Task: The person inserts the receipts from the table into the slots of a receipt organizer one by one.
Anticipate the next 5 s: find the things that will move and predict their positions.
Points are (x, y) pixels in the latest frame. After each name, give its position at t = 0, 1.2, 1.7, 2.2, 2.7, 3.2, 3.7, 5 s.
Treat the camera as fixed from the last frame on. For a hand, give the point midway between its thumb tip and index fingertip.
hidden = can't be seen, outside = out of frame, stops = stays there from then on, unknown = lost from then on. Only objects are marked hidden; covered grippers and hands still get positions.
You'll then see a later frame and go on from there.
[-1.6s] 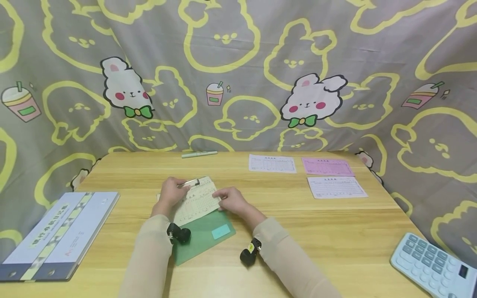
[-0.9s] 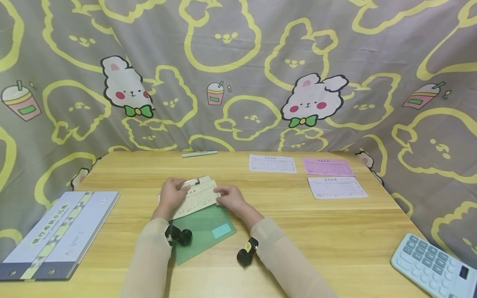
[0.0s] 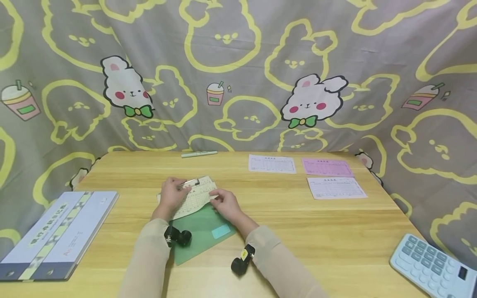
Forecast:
right hand: (209, 199) (209, 197) (206, 196) (205, 196) (205, 195) (204, 193) (213, 190) (328, 165)

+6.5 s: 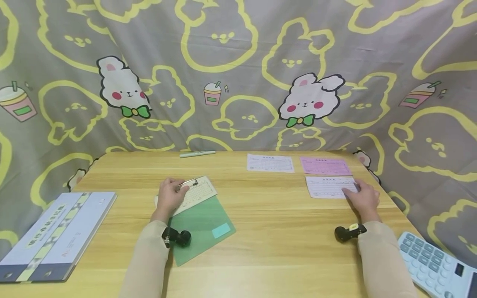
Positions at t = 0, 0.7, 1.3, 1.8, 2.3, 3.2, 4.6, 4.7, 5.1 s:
white receipt: (332, 187) (332, 189) (333, 191) (334, 192) (326, 192) (288, 189) (215, 203) (212, 204) (201, 206)
right hand: (353, 185) (352, 187) (356, 189) (357, 188) (351, 192) (314, 185) (238, 195) (234, 195) (224, 198)

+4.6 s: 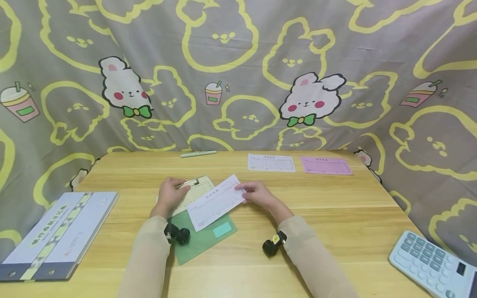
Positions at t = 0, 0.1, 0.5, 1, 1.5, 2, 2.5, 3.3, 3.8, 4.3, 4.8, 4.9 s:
white receipt: (216, 202) (213, 204) (202, 205) (196, 206) (194, 203) stops
right hand: (239, 194) (236, 195) (225, 198) (213, 203) (211, 200) (208, 199) stops

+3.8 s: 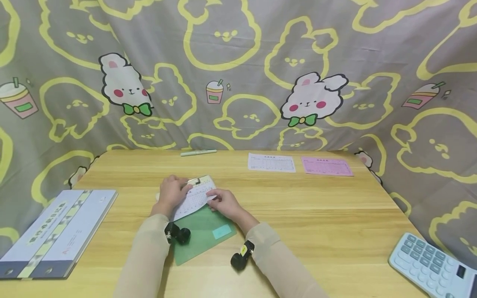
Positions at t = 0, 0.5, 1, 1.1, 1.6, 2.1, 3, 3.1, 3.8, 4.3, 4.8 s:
right hand: (206, 201) (207, 199) (207, 199) (207, 198) (206, 196) (207, 196) (208, 193) (207, 193) (223, 186) (267, 165) (319, 152)

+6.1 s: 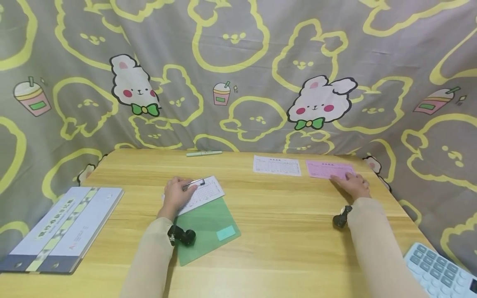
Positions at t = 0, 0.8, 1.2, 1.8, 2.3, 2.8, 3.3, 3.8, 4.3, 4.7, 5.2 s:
pink receipt: (332, 171) (331, 179) (332, 180) (333, 182) (332, 182) (332, 184) (332, 187) (333, 170) (299, 166) (260, 183) (226, 198)

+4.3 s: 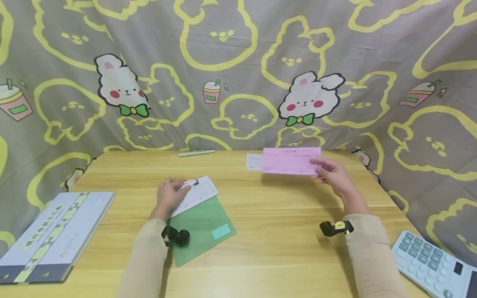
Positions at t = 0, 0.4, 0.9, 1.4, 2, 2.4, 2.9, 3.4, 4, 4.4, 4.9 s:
pink receipt: (291, 161) (254, 180) (220, 197) (200, 204) (194, 203) (193, 203) (193, 204) (191, 203) (191, 200) stops
right hand: (314, 167) (278, 179) (242, 191) (221, 198) (210, 201) (209, 202) (210, 205) (205, 203) (206, 198) (207, 195) (208, 195)

